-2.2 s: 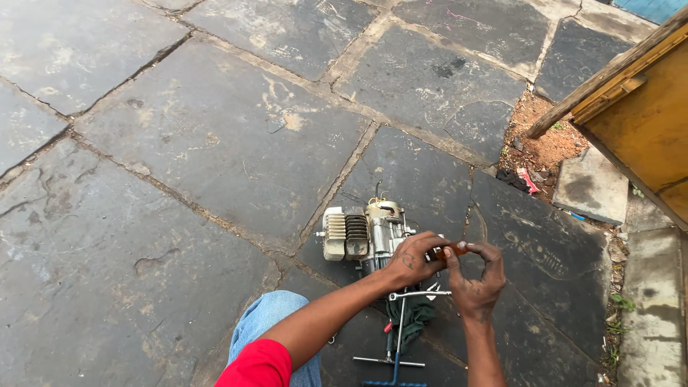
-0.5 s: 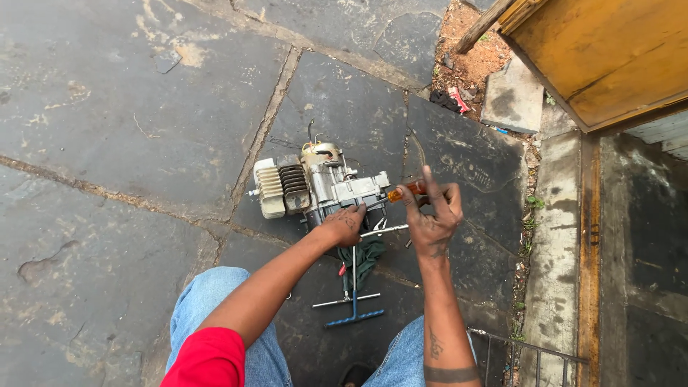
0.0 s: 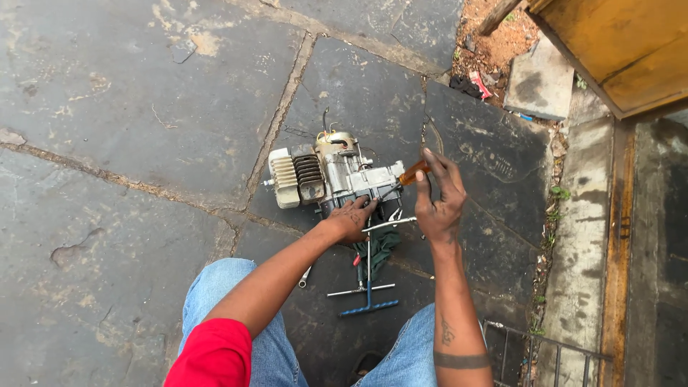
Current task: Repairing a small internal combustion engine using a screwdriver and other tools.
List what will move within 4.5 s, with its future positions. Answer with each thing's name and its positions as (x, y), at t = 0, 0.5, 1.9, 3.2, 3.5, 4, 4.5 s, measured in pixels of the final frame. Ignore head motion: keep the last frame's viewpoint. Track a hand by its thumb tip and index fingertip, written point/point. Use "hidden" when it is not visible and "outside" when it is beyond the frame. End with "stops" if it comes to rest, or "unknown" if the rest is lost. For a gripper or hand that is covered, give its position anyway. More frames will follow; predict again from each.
left hand: (367, 241)/(375, 199) (365, 246)/(374, 200) (359, 246)/(374, 201) (357, 245)/(373, 202) (358, 245)/(374, 202) (359, 245)/(376, 202) (369, 204)/(378, 192)
right hand: (420, 172)/(426, 150) (409, 179)/(414, 158) (407, 188)/(424, 163) (414, 181)/(428, 148) (411, 178)/(429, 149) (412, 180)/(428, 149) (422, 181)/(434, 161)

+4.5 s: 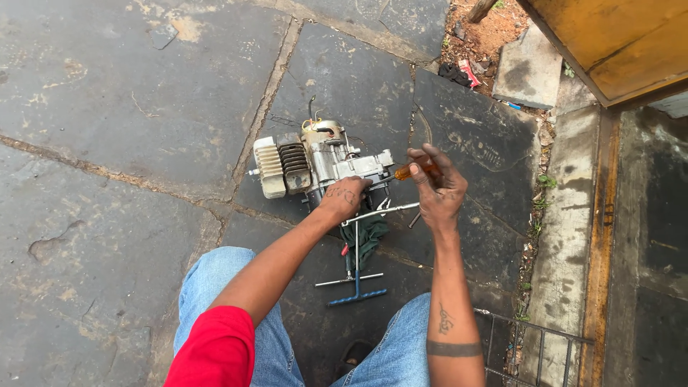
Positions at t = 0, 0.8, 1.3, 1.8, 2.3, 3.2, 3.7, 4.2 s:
left hand: (360, 194)/(369, 182) (362, 194)/(366, 183) (359, 193)/(367, 183) (362, 194)/(369, 183) (366, 195)/(364, 188) (363, 196)/(353, 187) (357, 196)/(361, 181) (368, 195)/(357, 190)
right hand: (411, 169)/(424, 148) (409, 166)/(422, 149) (401, 162)/(408, 147) (404, 165)/(411, 148) (397, 170)/(410, 154) (404, 160)/(413, 150) (403, 160)/(416, 148) (402, 159)/(409, 152)

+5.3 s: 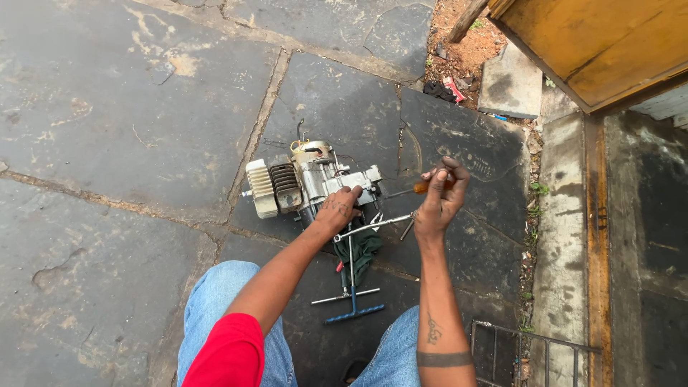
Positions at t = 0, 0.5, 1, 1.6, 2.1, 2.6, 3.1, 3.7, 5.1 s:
orange-handled screwdriver: (419, 187) (425, 191) (415, 195) (414, 198) (398, 199) (403, 203) (406, 201) (404, 200) (399, 196)
right hand: (437, 175)/(438, 162) (416, 178)/(414, 169) (404, 182)/(402, 174) (400, 187)/(398, 179) (386, 192)/(386, 186) (389, 194)/(390, 184) (394, 191)/(395, 182) (393, 190)/(394, 180) (386, 188)/(387, 180)

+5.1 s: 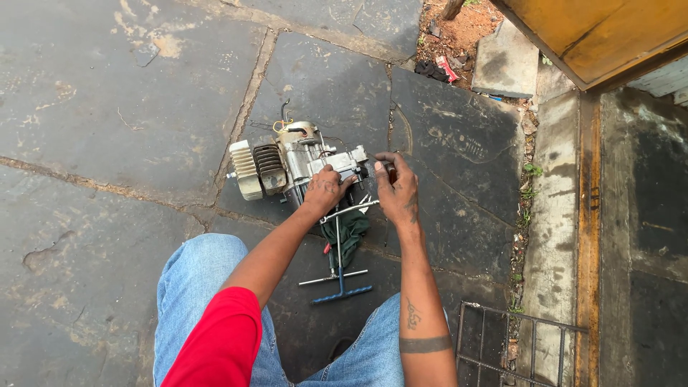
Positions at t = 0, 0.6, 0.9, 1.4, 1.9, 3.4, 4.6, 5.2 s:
orange-handled screwdriver: (390, 174) (384, 176) (396, 174) (404, 199) (398, 198) (398, 196) (337, 134) (306, 135)
left hand: (355, 180)/(338, 186) (356, 184)/(344, 186) (358, 190)/(348, 182) (359, 186)/(344, 186) (352, 191)/(348, 182) (356, 155)/(357, 165) (334, 144)/(330, 181) (306, 137)/(310, 170)
right hand: (377, 166)/(378, 158) (370, 166)/(371, 160) (384, 163)/(385, 157) (412, 160)/(406, 167) (407, 157)/(400, 166) (407, 155)/(400, 163) (325, 202)/(322, 209) (279, 273)/(292, 272)

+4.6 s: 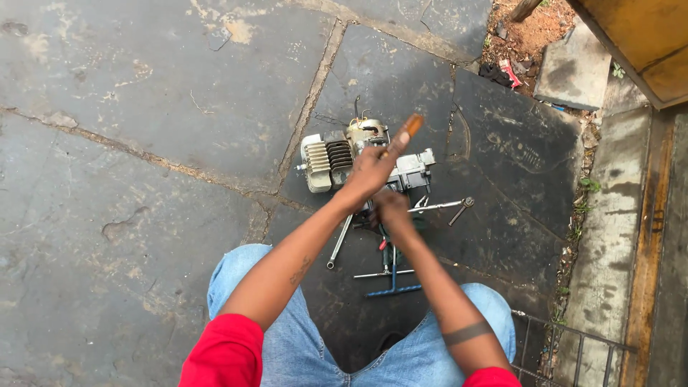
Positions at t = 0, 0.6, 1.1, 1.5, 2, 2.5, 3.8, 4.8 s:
orange-handled screwdriver: (406, 131) (373, 129) (368, 126) (386, 136) (395, 137) (402, 143) (406, 197) hidden
bunch of T-handle wrenches, tools and green rag: (391, 245) (391, 245) (391, 245) (391, 245) (395, 232) (395, 235) (443, 265) (337, 160)
silver ring spanner: (435, 206) (435, 206) (435, 206) (435, 206) (435, 206) (435, 206) (435, 206) (400, 168)
left hand: (404, 142)/(391, 177) (375, 132)/(372, 164) (369, 133)/(368, 144) (388, 140)/(384, 149) (396, 140)/(390, 158) (401, 147)/(395, 163) (422, 226)/(419, 195) (346, 190)/(326, 198)
right hand: (376, 193)/(372, 200) (317, 255)/(329, 254) (331, 273)/(341, 269) (350, 230)/(358, 221) (371, 235)/(407, 231) (375, 247)/(395, 242) (439, 261)/(444, 273) (410, 174)/(420, 159)

